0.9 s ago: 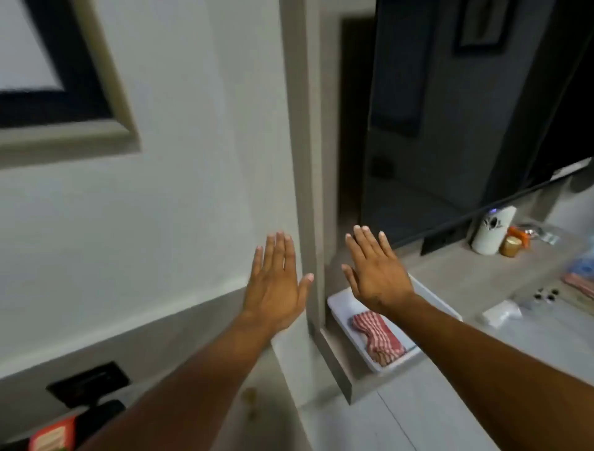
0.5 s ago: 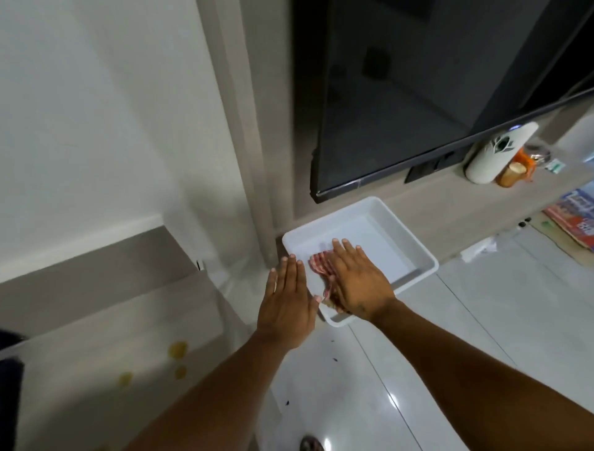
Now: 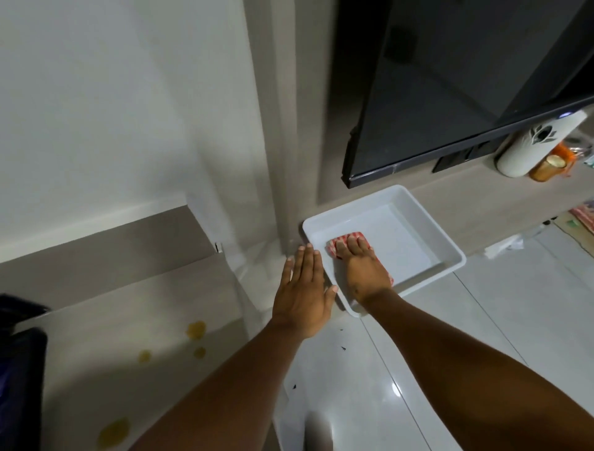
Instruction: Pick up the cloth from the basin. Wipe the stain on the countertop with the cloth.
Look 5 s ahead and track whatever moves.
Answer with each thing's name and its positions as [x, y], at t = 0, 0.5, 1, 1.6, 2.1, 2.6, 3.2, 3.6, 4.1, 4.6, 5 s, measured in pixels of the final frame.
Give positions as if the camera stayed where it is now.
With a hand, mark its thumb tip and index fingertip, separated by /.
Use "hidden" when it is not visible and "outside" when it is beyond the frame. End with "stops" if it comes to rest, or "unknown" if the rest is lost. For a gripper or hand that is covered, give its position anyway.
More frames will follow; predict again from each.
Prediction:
red and white checkered cloth: [353, 249] [235, 378] outside [223, 354] [195, 308] [178, 346] [161, 425] outside [182, 402] [254, 413] [142, 422]
left hand: [334, 284]/[315, 251] outside/[189, 386] outside outside outside outside outside outside outside outside outside
right hand: [336, 268]/[343, 237] [225, 422]/[212, 374] outside [193, 386]/[220, 349] [163, 335]/[195, 299] [148, 385]/[172, 336] outside/[147, 427] outside outside/[170, 400] outside/[256, 403] outside/[134, 420]

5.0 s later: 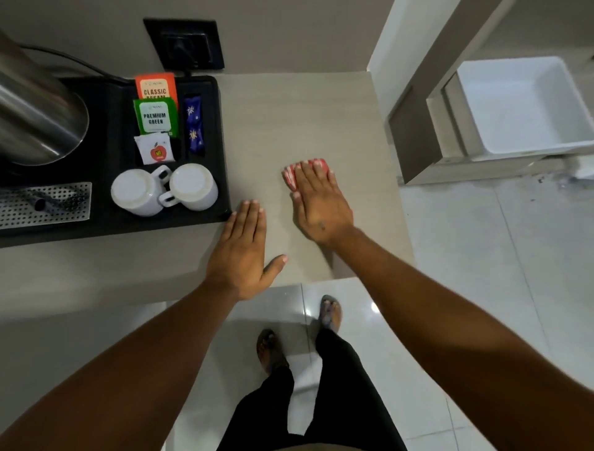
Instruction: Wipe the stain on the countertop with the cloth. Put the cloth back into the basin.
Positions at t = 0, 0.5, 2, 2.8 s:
red and white checkered cloth: [306, 174] [348, 98] [425, 166] [491, 101]
left hand: [285, 253]/[258, 210] [283, 254]/[260, 211] [338, 220]/[308, 177] [470, 130]/[459, 97]
right hand: [300, 193]/[302, 169] [345, 115]/[347, 95] [424, 198]/[422, 157] [464, 116]/[479, 95]

